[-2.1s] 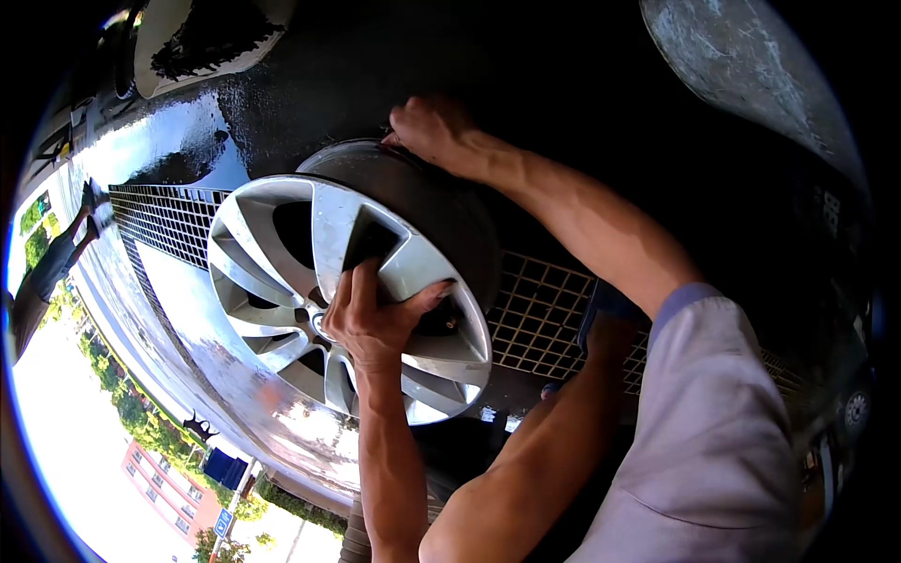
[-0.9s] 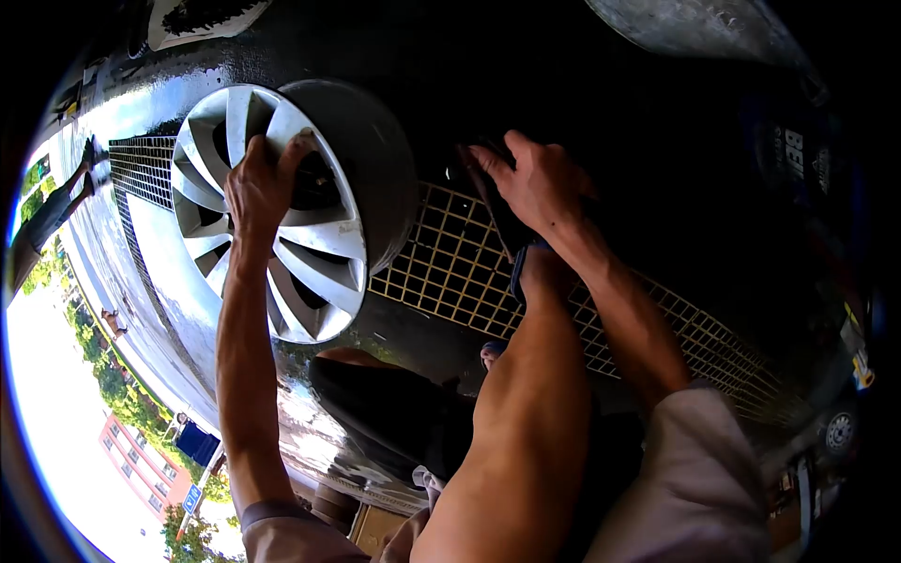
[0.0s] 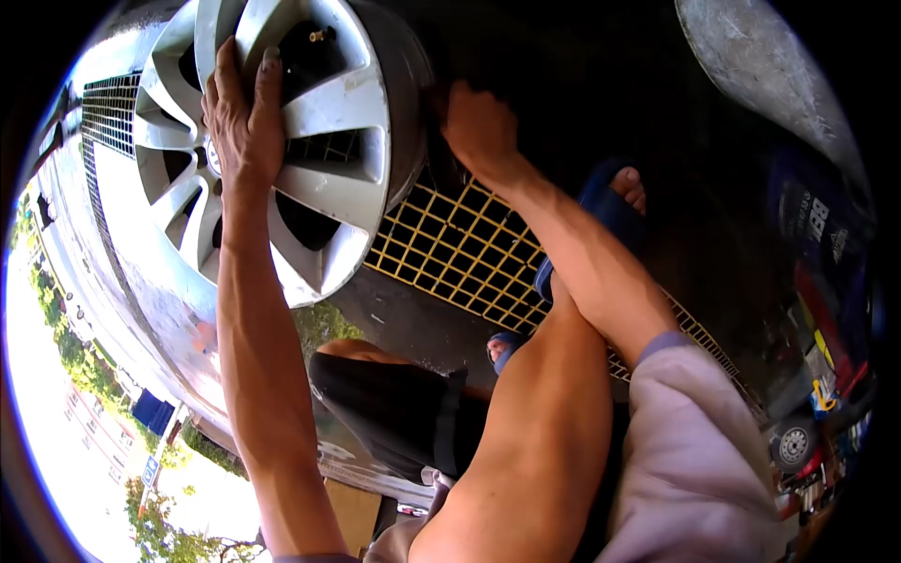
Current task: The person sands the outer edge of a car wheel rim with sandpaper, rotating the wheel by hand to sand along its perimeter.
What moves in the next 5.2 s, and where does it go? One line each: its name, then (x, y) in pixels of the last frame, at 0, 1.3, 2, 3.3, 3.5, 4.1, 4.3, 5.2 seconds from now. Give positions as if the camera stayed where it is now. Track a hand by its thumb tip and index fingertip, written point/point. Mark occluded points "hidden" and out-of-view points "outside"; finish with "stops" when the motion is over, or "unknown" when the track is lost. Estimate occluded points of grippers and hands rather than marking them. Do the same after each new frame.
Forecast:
silver alloy wheel rim: (279, 141) (267, 124) (267, 117) (259, 114) (258, 115) (268, 123) (266, 125) (277, 129)
dark brown sandpaper: (441, 141) (431, 105) (429, 85) (381, 11) (412, 43) (429, 93) (434, 97) (431, 151)
right hand: (432, 93)/(459, 100) (426, 66)/(450, 77) (425, 51)/(443, 59) (376, 3)/(397, 3) (405, 29)/(426, 31) (423, 55)/(445, 70) (425, 51)/(447, 61) (433, 96)/(451, 118)

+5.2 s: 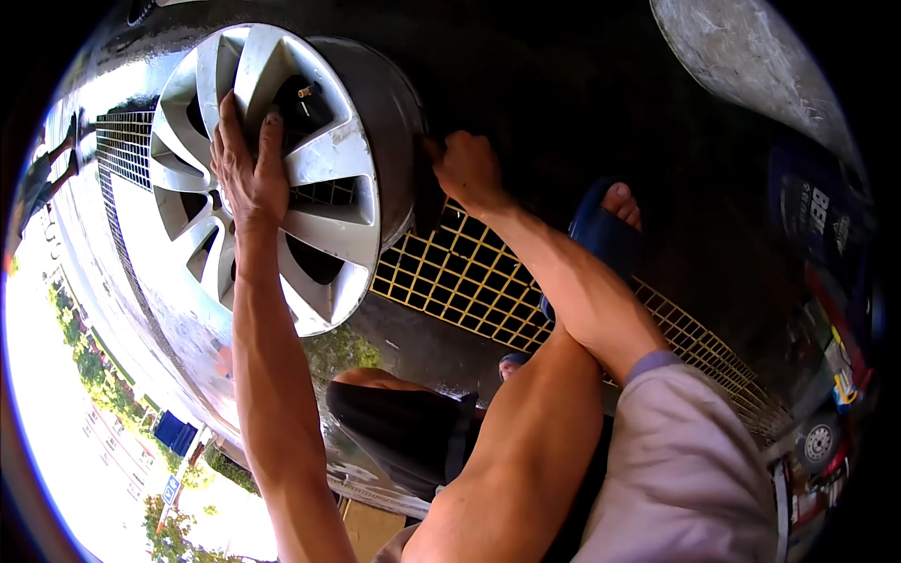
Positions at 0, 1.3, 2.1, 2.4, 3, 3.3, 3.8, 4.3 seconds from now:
silver alloy wheel rim: (282, 177) (286, 183) (289, 193) stops
dark brown sandpaper: (428, 186) (424, 170) (425, 192) (410, 227) (429, 170) (430, 198) (426, 194) (425, 174)
right hand: (425, 133)/(444, 152) (427, 133)/(436, 155) (425, 164)/(436, 186) (420, 186)/(431, 200) (433, 139)/(445, 165) (433, 158)/(450, 177) (427, 150)/(448, 163) (425, 138)/(443, 152)

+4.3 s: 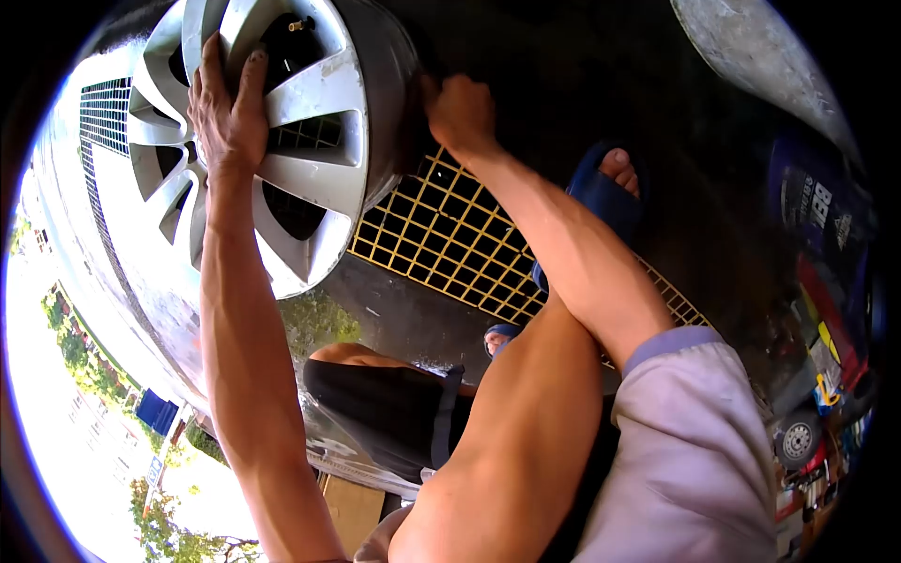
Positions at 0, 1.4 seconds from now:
dark brown sandpaper: (417, 127) (419, 266)
right hand: (420, 89)/(437, 106) (389, 233)/(417, 236)

